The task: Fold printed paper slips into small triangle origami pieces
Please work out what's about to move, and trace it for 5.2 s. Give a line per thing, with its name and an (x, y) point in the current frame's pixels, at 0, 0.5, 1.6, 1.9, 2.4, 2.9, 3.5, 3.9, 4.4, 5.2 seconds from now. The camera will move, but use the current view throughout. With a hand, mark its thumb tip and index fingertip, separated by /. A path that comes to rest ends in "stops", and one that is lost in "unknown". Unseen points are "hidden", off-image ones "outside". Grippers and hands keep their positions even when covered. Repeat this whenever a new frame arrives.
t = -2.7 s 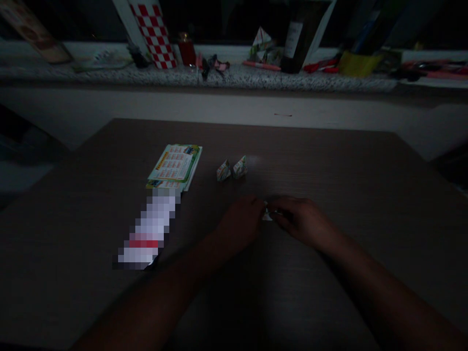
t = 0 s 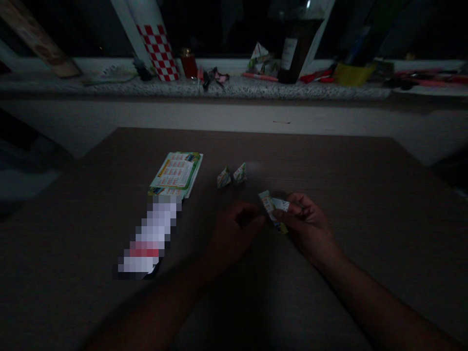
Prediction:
printed paper slip: (274, 210) (269, 215) (268, 220) (270, 219) (272, 221) (274, 225) (273, 229) (277, 228) (277, 228) (277, 221)
left hand: (262, 218)/(259, 213) (267, 224)/(266, 224) (258, 214)/(253, 208) (257, 212)/(246, 204) (261, 222)/(261, 214) (262, 224)/(263, 227) (259, 229)/(249, 244) (265, 231)/(254, 252) (267, 230)/(251, 254) (262, 222)/(255, 236)
right hand: (277, 213)/(288, 206) (267, 221)/(276, 205) (268, 226)/(278, 210) (270, 225)/(280, 207) (273, 228)/(282, 208) (274, 231)/(282, 209) (274, 237)/(278, 211) (279, 234)/(280, 206) (279, 237)/(279, 206) (278, 227)/(283, 199)

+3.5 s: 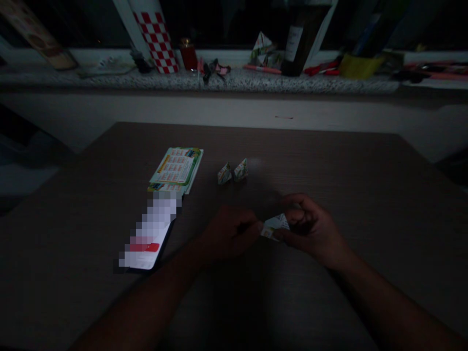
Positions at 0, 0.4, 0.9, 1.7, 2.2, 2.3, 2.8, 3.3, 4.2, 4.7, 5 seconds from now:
printed paper slip: (275, 226) (279, 225) (279, 225) (279, 218) (270, 211) (269, 210) (260, 211) (261, 214) (262, 216) (256, 209) (258, 211)
left hand: (261, 226)/(250, 241) (267, 228)/(255, 249) (269, 227)/(252, 251) (263, 219)/(256, 233) (268, 217)/(270, 225) (268, 217)/(271, 223) (269, 218)/(270, 221) (273, 221)/(275, 229) (276, 223)/(276, 230) (266, 213)/(267, 217) (268, 215)/(269, 220)
right hand: (275, 234)/(280, 208) (281, 232)/(283, 203) (281, 234)/(282, 203) (280, 224)/(285, 195) (279, 221)/(288, 191) (280, 219)/(290, 189) (280, 217)/(278, 210) (278, 218)/(278, 224) (280, 218)/(296, 244) (286, 215)/(286, 219) (279, 224)/(275, 215)

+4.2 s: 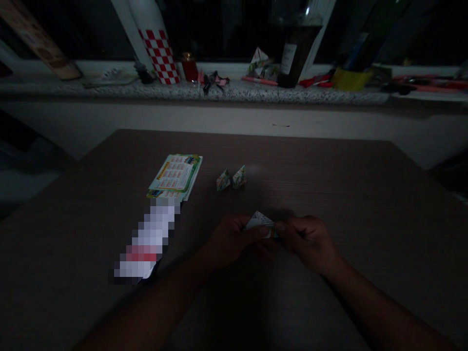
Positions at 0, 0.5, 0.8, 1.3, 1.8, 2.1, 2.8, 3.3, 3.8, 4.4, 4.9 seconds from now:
printed paper slip: (260, 223) (254, 216) (256, 218) (264, 204) (264, 204) (264, 205) (264, 207) (265, 208) (265, 210) (265, 214) (268, 215)
left hand: (273, 231)/(273, 238) (263, 220)/(265, 224) (266, 222)/(267, 227) (251, 215)/(245, 208) (250, 215)/(246, 210) (250, 216)/(247, 212) (251, 217)/(247, 212) (259, 223)/(256, 219) (257, 227)/(257, 228) (262, 233)/(264, 230) (258, 223)/(252, 219)
right hand: (277, 225)/(293, 251) (284, 222)/(284, 226) (276, 231)/(272, 223) (284, 215)/(282, 208) (284, 216)/(282, 208) (284, 216)/(282, 209) (284, 216)/(282, 211) (281, 220)/(278, 217) (275, 227)/(270, 223) (271, 232)/(267, 227) (280, 222)/(275, 221)

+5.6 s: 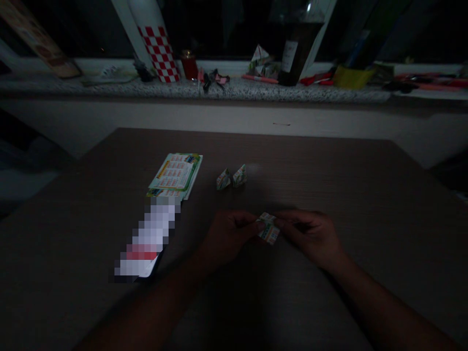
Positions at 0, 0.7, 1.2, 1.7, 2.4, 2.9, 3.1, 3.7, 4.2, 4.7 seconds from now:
printed paper slip: (268, 228) (266, 232) (266, 230) (266, 227) (267, 242) (269, 237) (267, 225) (273, 241) (270, 234) (267, 232)
left hand: (266, 225)/(266, 231) (265, 227)/(265, 221) (262, 224)/(265, 225) (262, 222)/(264, 219) (266, 231)/(272, 230) (267, 230)/(267, 233) (264, 221)/(264, 221) (270, 236)/(268, 236) (268, 233)/(265, 232) (266, 229)/(267, 227)
right hand: (275, 223)/(270, 219) (272, 227)/(271, 225) (274, 226)/(274, 221) (272, 231)/(270, 225) (274, 233)/(272, 235) (274, 229)/(274, 226) (274, 230)/(271, 221) (272, 230)/(271, 234) (274, 227)/(272, 227) (272, 230)/(269, 231)

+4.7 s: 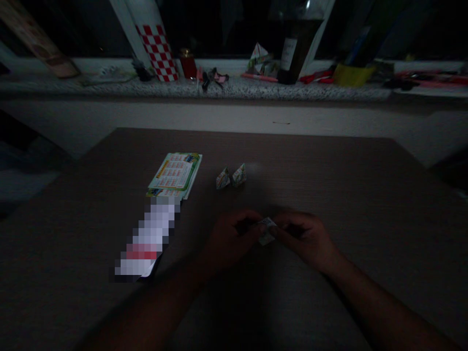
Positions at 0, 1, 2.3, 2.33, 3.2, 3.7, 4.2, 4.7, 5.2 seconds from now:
printed paper slip: (266, 231) (267, 238) (268, 233) (268, 235) (266, 228) (266, 233) (270, 233) (271, 221) (274, 226)
left hand: (265, 228)/(266, 226) (262, 228)/(260, 230) (264, 229)/(265, 225) (264, 229)/(266, 227) (263, 225)/(264, 224) (263, 224)/(262, 230) (263, 228)/(260, 239) (263, 222)/(260, 235) (272, 240)/(273, 241)
right hand: (271, 229)/(268, 230) (272, 228)/(268, 231) (272, 230)/(268, 228) (272, 230)/(268, 229) (271, 228)/(266, 222) (268, 230)/(265, 225) (271, 225)/(269, 215) (275, 219)/(271, 213) (277, 215)/(279, 209)

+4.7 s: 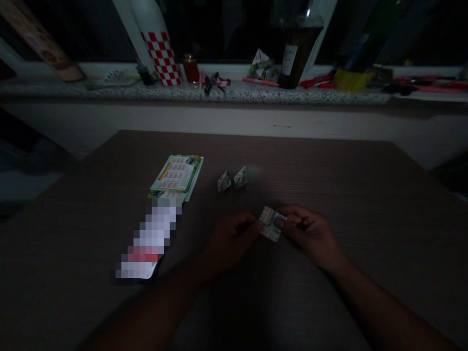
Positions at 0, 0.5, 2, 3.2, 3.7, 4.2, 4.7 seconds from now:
left hand: (264, 224)/(261, 238) (273, 242)/(274, 244) (264, 235)/(265, 219) (267, 233)/(268, 227) (263, 228)/(263, 226) (263, 226)/(264, 228) (266, 238)/(271, 231)
right hand: (277, 222)/(272, 216) (279, 217)/(280, 211) (283, 230)/(277, 213) (284, 233)/(279, 222) (285, 231)/(282, 223) (283, 223)/(282, 228) (275, 243)/(274, 226)

